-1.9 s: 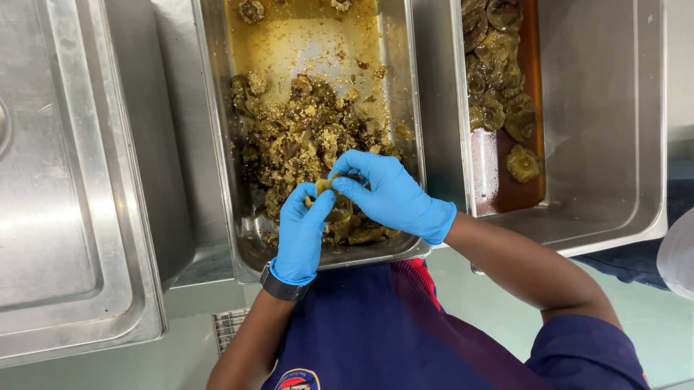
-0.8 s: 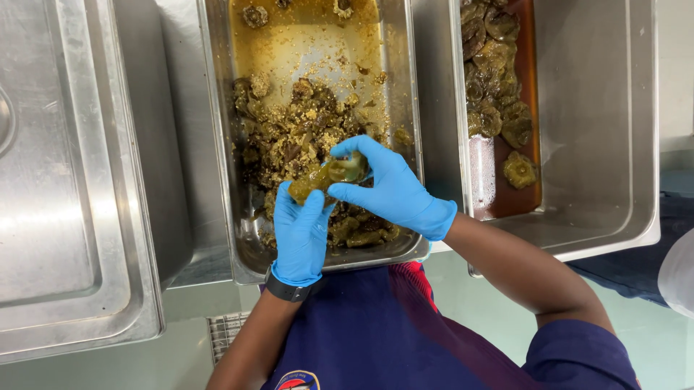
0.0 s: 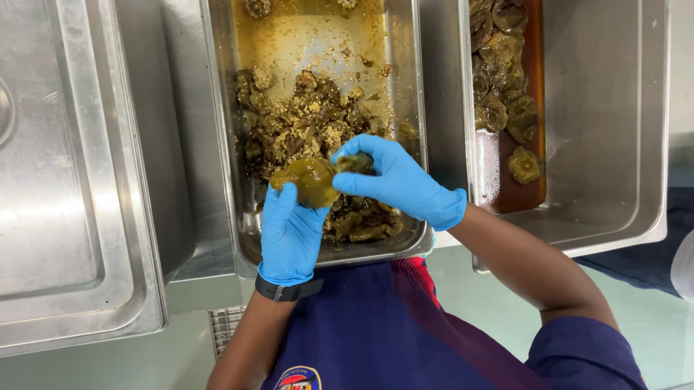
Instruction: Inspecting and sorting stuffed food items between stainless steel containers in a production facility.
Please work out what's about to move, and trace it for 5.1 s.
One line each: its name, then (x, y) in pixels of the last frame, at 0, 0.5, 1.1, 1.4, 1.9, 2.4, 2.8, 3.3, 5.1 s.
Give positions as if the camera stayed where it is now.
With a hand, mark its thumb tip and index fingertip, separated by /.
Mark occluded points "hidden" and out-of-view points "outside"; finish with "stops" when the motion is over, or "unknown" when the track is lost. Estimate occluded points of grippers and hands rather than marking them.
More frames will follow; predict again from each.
flat olive-green pepper piece: (306, 181) (302, 183) (307, 187) (340, 180) (377, 204) (291, 252) (238, 255) (237, 252) hidden
dark green pepper stem end: (354, 165) (366, 158) (361, 182) (399, 230) (514, 235) (374, 120) (237, 102) (237, 102) hidden
left hand: (289, 186)/(295, 164) (292, 192)/(289, 167) (286, 205)/(288, 174) (297, 207)/(312, 171) (320, 238)/(346, 197) (240, 281)/(261, 246) (186, 282)/(216, 238) (186, 272)/(211, 236) unknown
right hand: (340, 180)/(336, 163) (350, 170)/(354, 162) (359, 191)/(352, 178) (394, 232)/(386, 219) (517, 225)/(491, 212) (418, 80)/(396, 64) (280, 90)/(271, 77) (305, 147)/(312, 128) (217, 240)/(248, 239)

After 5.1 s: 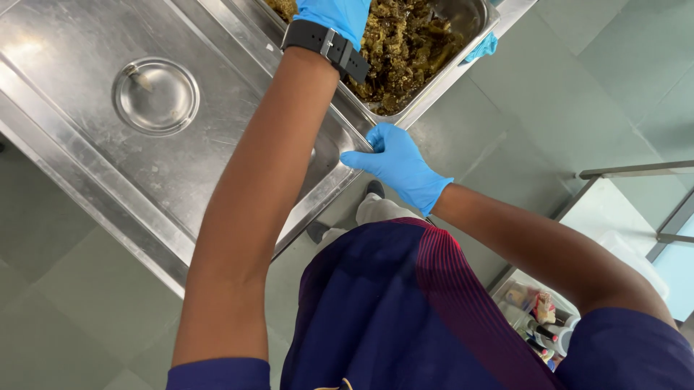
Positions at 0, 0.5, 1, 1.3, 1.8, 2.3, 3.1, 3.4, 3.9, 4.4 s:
flat olive-green pepper piece: hidden hidden hidden outside (425, 2) (421, 1) (404, 13) stops
right hand: (345, 159)/(369, 151) (353, 163)/(375, 146) (357, 163)/(380, 147) (359, 163)/(384, 150) (354, 171)/(380, 154) (355, 177)/(381, 157) (357, 166)/(384, 151) (359, 172)/(387, 151) (363, 184)/(383, 170) (377, 176)/(391, 159)

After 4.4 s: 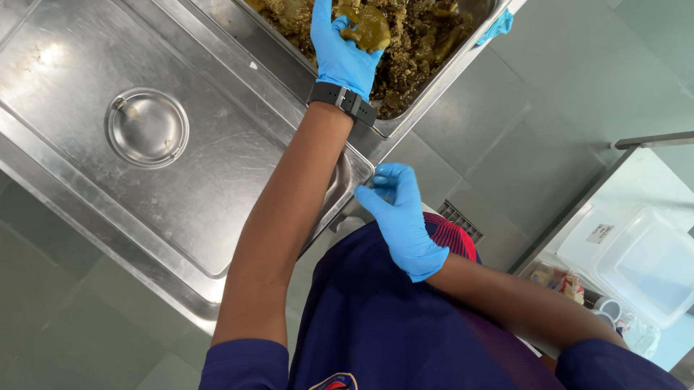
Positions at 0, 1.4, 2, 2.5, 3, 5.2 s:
flat olive-green pepper piece: (367, 27) (376, 42) (398, 34) (400, 30) (381, 17) hidden
stainless steel pan lid: (146, 128) (156, 136) (152, 81) (125, 67) (136, 96) outside
left hand: (323, 3)/(350, 12) (339, 8)/(365, 13) outside/(391, 10) outside/(390, 2) outside unknown
right hand: (360, 193)/(374, 173) (342, 200)/(377, 171) (356, 212)/(374, 212) (317, 207)/(310, 221) (318, 210)/(319, 221) (394, 68)/(381, 3)

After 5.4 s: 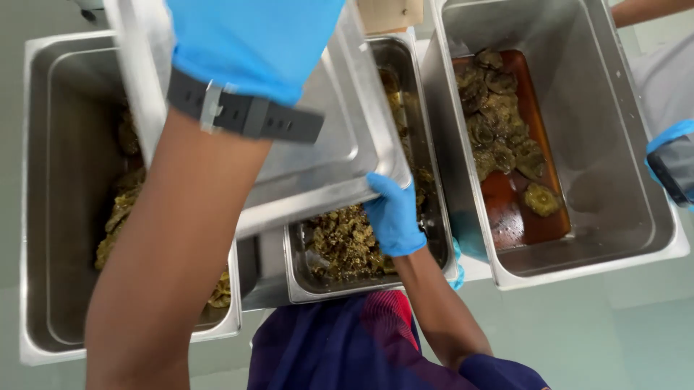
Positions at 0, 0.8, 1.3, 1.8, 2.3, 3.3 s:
flat olive-green pepper piece: hidden (287, 165) (301, 193) (300, 182) (300, 189) (295, 188)
stainless steel pan lid: (276, 146) outside outside outside outside outside
left hand: outside/(292, 5) (203, 156)/(272, 142) (236, 185)/(289, 179) (239, 177)/(288, 162) (239, 184)/(287, 172) (234, 190)/(280, 176)
right hand: (372, 178)/(377, 151) outside outside outside outside outside

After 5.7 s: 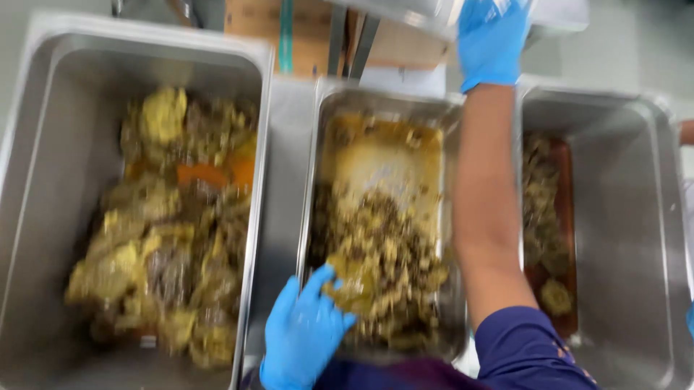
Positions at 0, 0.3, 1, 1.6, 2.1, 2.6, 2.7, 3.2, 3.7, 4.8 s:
flat olive-green pepper piece: (352, 284) (351, 287) (329, 291) (343, 286) (354, 276) (343, 268) (347, 273) (353, 274) (351, 289) (239, 295)
left hand: (290, 280)/(333, 269) (298, 279)/(333, 267) (311, 297)/(321, 272) (309, 283)/(318, 259) (295, 277)/(340, 261) (325, 288)/(343, 258) (345, 297)/(346, 259) (392, 389)/(365, 282) (345, 305)/(336, 282) (251, 317)/(238, 299)

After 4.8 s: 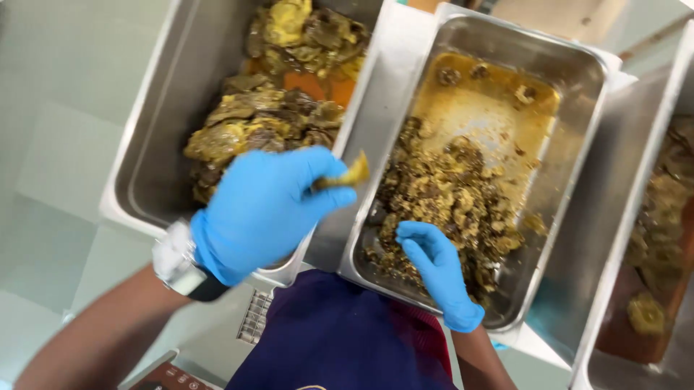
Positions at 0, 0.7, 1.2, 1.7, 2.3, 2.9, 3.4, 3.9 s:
flat olive-green pepper piece: (347, 174) (236, 92) (262, 107) (238, 29) (310, 91) outside outside outside
left hand: (352, 199)/(341, 180) (248, 98)/(237, 96) (262, 102)/(260, 93) (211, 15)/(223, 9) (276, 82)/(297, 68) outside outside (248, 130)/(270, 107)
right hand: (404, 245)/(401, 230) (410, 237)/(415, 219) (415, 225)/(419, 209) (421, 221)/(426, 208) (423, 204)/(416, 194) (425, 216)/(428, 205) (453, 207)/(459, 197) (475, 217)/(489, 200)

